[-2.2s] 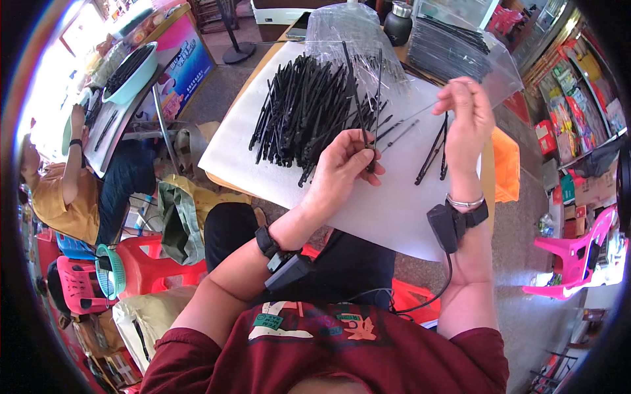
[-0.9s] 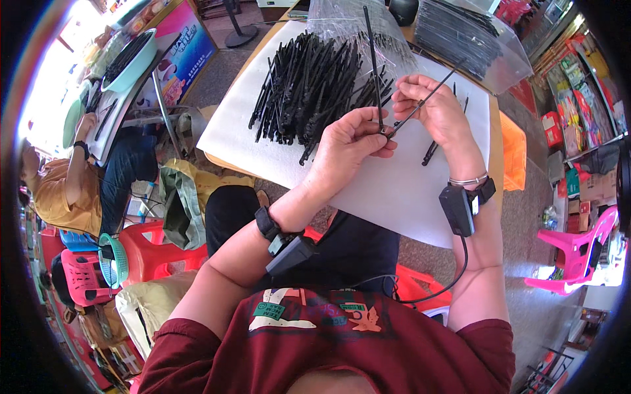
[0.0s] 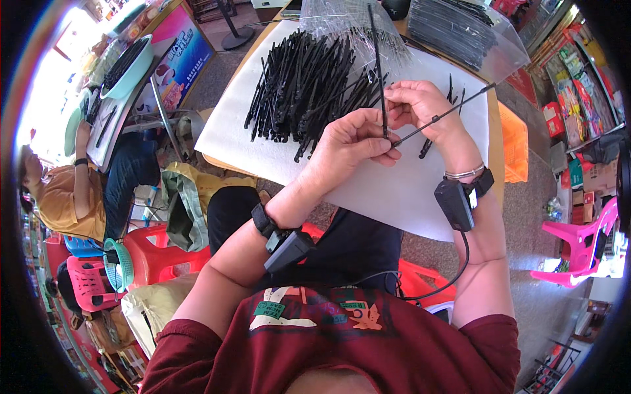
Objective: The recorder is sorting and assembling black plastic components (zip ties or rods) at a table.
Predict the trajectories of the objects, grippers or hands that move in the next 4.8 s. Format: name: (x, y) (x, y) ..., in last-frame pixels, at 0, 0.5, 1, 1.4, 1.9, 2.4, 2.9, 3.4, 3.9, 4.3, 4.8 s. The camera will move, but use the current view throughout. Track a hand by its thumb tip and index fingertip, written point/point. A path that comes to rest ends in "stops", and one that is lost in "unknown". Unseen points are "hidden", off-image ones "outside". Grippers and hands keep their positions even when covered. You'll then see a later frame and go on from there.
hinged black rod pair: (386, 98) (350, 109) (346, 123) (349, 120) (353, 112) (450, 83) hidden hidden hidden hidden hidden
hinged black rod pair: (395, 108) (395, 108) (395, 108) (395, 108) (395, 108) (395, 108) (375, 118) (362, 121) (396, 87) (379, 80) (380, 78)
thin silver wire: (407, 74) (404, 67) (412, 80) (402, 74) (380, 71) hidden hidden hidden hidden hidden hidden
thin silver wire: hidden hidden hidden hidden hidden hidden (413, 62) (431, 84) (431, 54) (424, 59) (402, 86)
left hand: (384, 142)/(390, 121) (368, 121)/(363, 119) (372, 123)/(375, 122) (376, 124)/(379, 111) (373, 124)/(373, 105) (381, 146)/(377, 122) (347, 151)/(346, 135) (326, 160)/(324, 150) (382, 136)/(382, 133) (377, 129)/(379, 117) (379, 129)/(380, 117)
right hand: (388, 89)/(386, 95) (404, 90)/(391, 77) (392, 107)/(389, 103) (392, 97)/(386, 97) (376, 86)/(385, 90) (439, 80)/(439, 78) (407, 89)/(412, 89) (429, 77)/(413, 76) (426, 55)/(417, 54) (410, 70)/(405, 70) (395, 82)/(389, 84)

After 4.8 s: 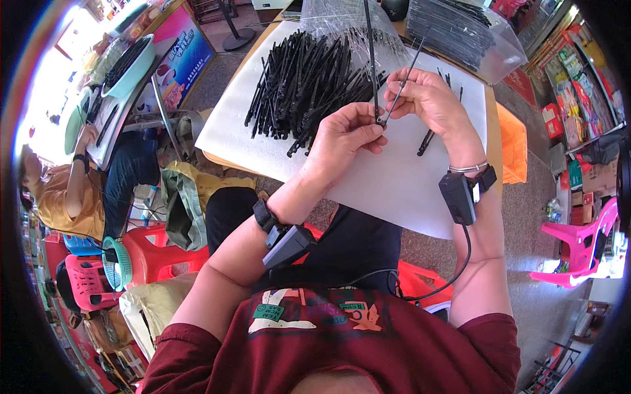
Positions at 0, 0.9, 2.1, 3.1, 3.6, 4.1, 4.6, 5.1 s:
small bunch of assembled black rods: (432, 130) (432, 130) (432, 130) (432, 130) (432, 130) (436, 112) (426, 108) (426, 108)
hinged black rod pair: (381, 77) (370, 77) (354, 109) (377, 92) (459, 94) hidden hidden hidden
thin silver wire: (402, 85) (400, 103) (389, 73) (398, 65) hidden hidden hidden hidden
left hand: (379, 127)/(380, 115) (370, 115)/(369, 118) (377, 121)/(378, 99) (379, 122)/(377, 105) (391, 139)/(392, 128) (358, 129)/(364, 121) (301, 72)/(276, 59) (292, 90)/(285, 60)
right hand: (395, 81)/(390, 83) (403, 92)/(390, 84) (383, 90)/(382, 96) (386, 77)/(395, 83) (449, 90)/(457, 95) (433, 119)/(452, 117) (341, 90)/(368, 93) (310, 92)/(324, 95)

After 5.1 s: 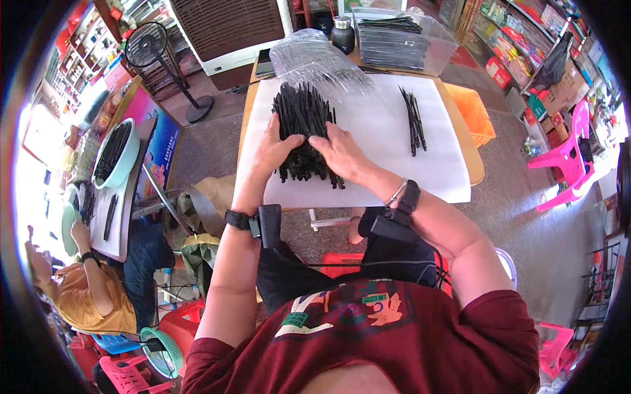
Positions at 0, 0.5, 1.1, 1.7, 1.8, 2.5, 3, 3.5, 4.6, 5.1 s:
hinged black rod pair: hidden hidden hidden hidden hidden (376, 165) (376, 165) (368, 159) (348, 141) (372, 116)
thin silver wire: hidden hidden hidden hidden (382, 119) (373, 89) (393, 140) hidden (375, 130) (411, 86)
left hand: (296, 138)/(279, 115) (276, 134)/(266, 126) (272, 134)/(272, 131) (273, 134)/(272, 129) (271, 136)/(269, 131) (302, 145)/(300, 140) (376, 190)/(377, 185) (374, 189)/(375, 187) (357, 184)/(361, 179) (374, 154)/(378, 149)
right hand: (316, 134)/(323, 134) (360, 94)/(353, 88) (360, 93)/(354, 86) (375, 134)/(373, 132) (388, 125)/(385, 121) (368, 102)/(366, 106) (397, 126)/(390, 131) (395, 171)/(401, 165) (377, 148)/(368, 148) (408, 114)/(399, 115)

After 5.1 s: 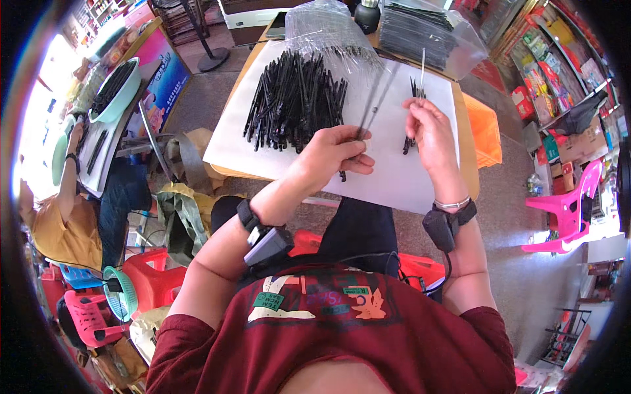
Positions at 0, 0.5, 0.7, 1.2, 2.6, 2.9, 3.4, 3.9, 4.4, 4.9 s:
hinged black rod pair: (373, 100) (370, 79) (362, 74) (375, 78) (379, 85) (366, 78) (376, 101) (370, 100) (368, 88) (431, 124)
thin silver wire: (423, 79) (429, 74) (434, 77) (409, 81) (397, 94) (400, 94) (404, 94) (397, 92) hidden hidden
left hand: (362, 142)/(369, 137) (366, 122)/(366, 117) (364, 118)/(366, 111) (372, 118)/(375, 105) (377, 119)/(375, 118) (382, 123)/(380, 123) (386, 124)/(387, 113) (386, 121)/(387, 116) (382, 124)/(380, 116) (370, 146)/(369, 133)
right hand: (412, 108)/(402, 107) (423, 70)/(414, 64) (421, 76)/(414, 69) (403, 84)/(396, 79) (402, 89)/(393, 87) (396, 101)/(392, 100) (402, 103)/(397, 99) (393, 110)/(389, 111) (387, 96)/(387, 104) (429, 108)/(435, 106)

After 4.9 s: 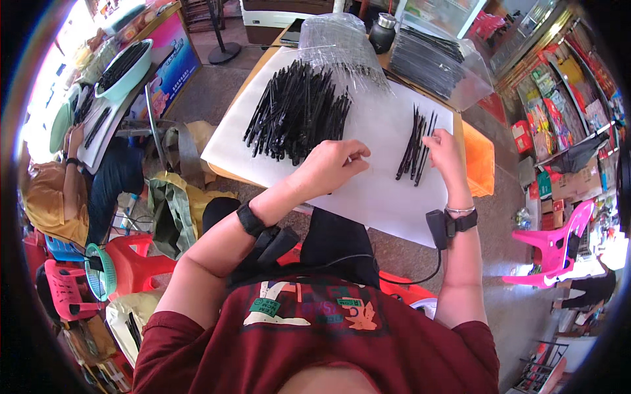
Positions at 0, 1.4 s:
left hand: (363, 166)/(364, 153) (345, 167)/(349, 157)
right hand: (426, 134)/(432, 133) (374, 153)/(372, 140)

